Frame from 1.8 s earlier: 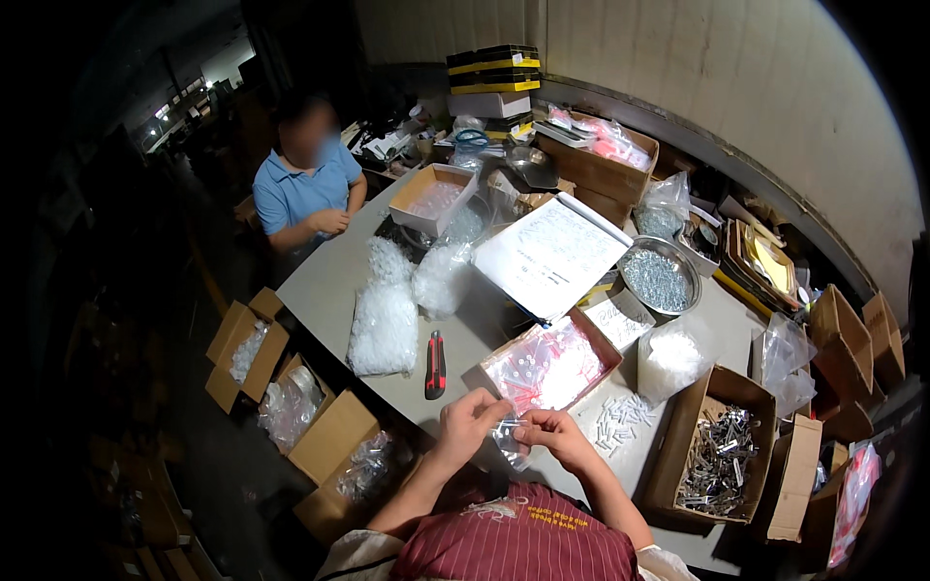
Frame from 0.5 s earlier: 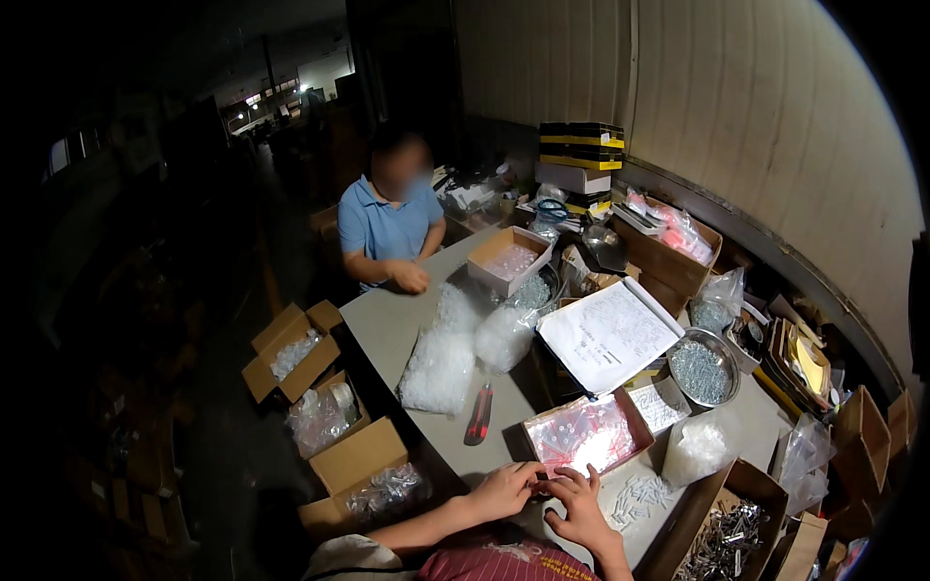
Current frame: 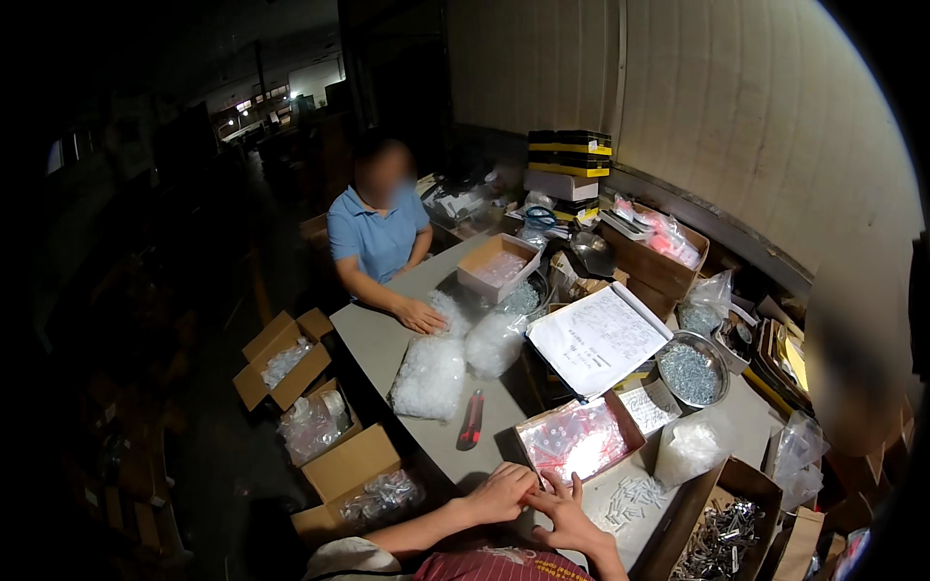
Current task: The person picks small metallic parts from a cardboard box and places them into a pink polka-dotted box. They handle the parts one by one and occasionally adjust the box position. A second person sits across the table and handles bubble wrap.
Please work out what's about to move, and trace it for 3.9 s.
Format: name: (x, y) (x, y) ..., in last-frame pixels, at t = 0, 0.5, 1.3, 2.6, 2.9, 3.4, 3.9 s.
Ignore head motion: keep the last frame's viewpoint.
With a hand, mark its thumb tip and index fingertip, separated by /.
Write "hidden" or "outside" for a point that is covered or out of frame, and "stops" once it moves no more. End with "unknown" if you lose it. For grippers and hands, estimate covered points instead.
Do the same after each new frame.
small clear zip bag: (529, 501) (537, 510) (528, 509) (545, 525) (561, 524) (562, 523) (549, 522)
small white plastic wall plugs: hidden hidden hidden (622, 525) (601, 521) hidden hidden
left hand: (522, 500)/(533, 487) (529, 501)/(539, 491) (541, 516)/(539, 504) (558, 530)/(559, 522) (569, 531)/(572, 520) (574, 532)/(577, 518) (555, 533)/(557, 525)
right hand: (534, 535)/(519, 503) (542, 528)/(534, 507) (612, 511)/(629, 502) (629, 530)/(635, 531) (601, 530)/(607, 520) (643, 514)/(649, 491) (719, 507)/(726, 498)

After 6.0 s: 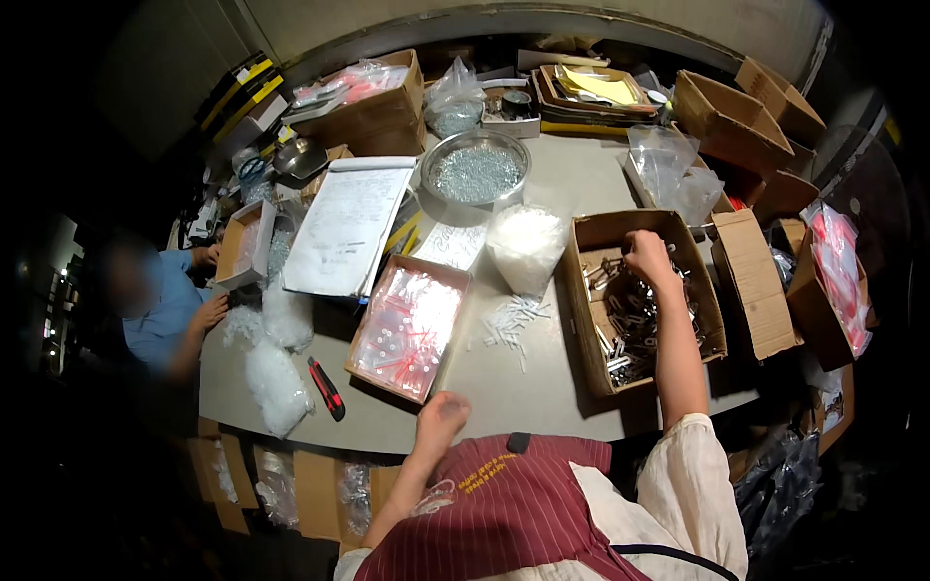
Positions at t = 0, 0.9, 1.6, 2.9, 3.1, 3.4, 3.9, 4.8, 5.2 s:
small clear zip bag: (452, 411) (447, 411) (452, 411) (452, 409) (455, 407) (462, 402) (477, 392) (474, 388) (478, 402)
slim shiny metal bracket: hidden hidden hidden hidden hidden hidden (561, 329) (484, 381) (478, 396)
left hand: (465, 412)/(463, 404) (462, 410)/(458, 403) (464, 411)/(462, 402) (466, 410)/(463, 402) (467, 409)/(464, 402) (477, 405)/(473, 397) (491, 398)/(484, 388) (483, 391)/(470, 378) (490, 388)/(481, 377)
right hand: (626, 254)/(625, 246) (598, 268)/(592, 258) (617, 254)/(611, 242) (612, 265)/(609, 259) (609, 267)/(609, 259) (617, 261)/(617, 255) (571, 314)/(579, 313) (491, 376)/(498, 377) (475, 390)/(482, 389)

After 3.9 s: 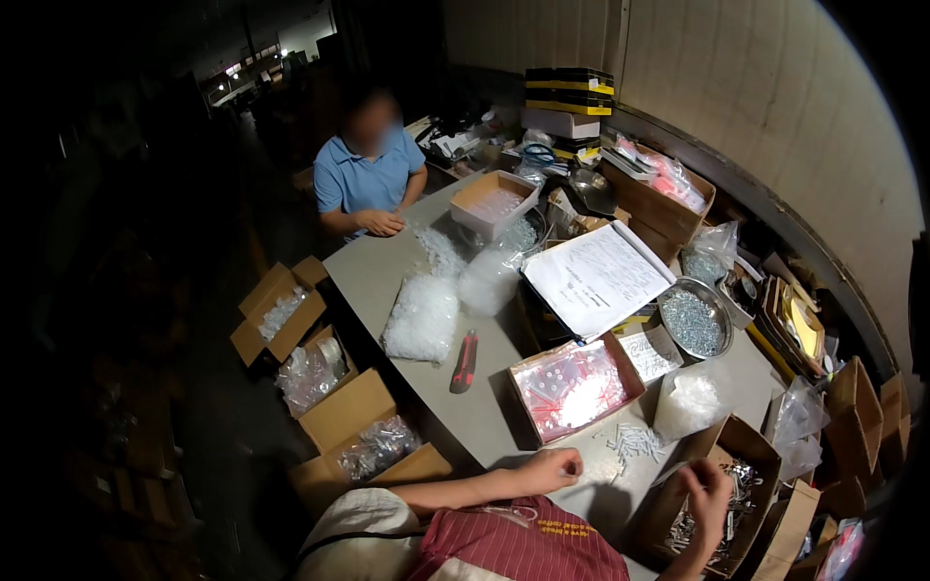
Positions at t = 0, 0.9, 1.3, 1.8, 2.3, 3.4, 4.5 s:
slim shiny metal bracket: (668, 475) (589, 465) (573, 471) hidden hidden hidden (582, 475)
left hand: (574, 480)/(576, 469) (586, 471)/(586, 455) (582, 473)/(583, 460) (581, 480)/(591, 471) (575, 487)/(608, 471) (582, 465)/(581, 461) (574, 452)/(573, 446)
right hand: (684, 470)/(688, 474) (598, 466)/(600, 471) (583, 466)/(584, 469) (586, 461)/(594, 460) (583, 480)/(582, 469) (581, 466)/(590, 459) (599, 469)/(601, 462)

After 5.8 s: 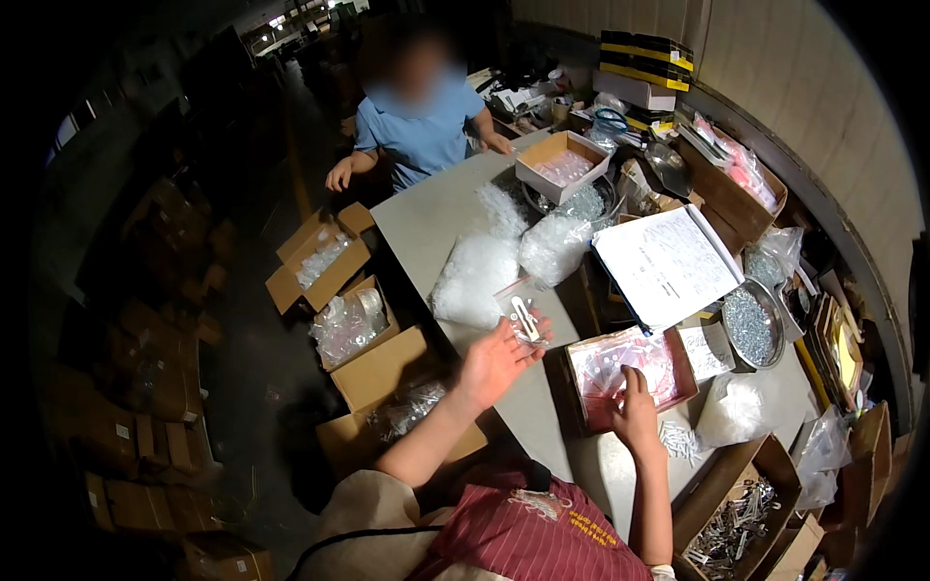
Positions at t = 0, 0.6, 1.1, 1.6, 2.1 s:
small clear zip bag: (522, 312) (439, 344) hidden hidden hidden
slim shiny metal bracket: (525, 318) (438, 350) hidden hidden hidden
left hand: (504, 316)/(535, 312) (440, 350)/(446, 340) (428, 428)/(429, 427) (512, 418)/(506, 413) (624, 390)/(614, 378)
right hand: (613, 403)/(626, 365) (614, 410)/(620, 380) (599, 436)/(603, 436) outside outside

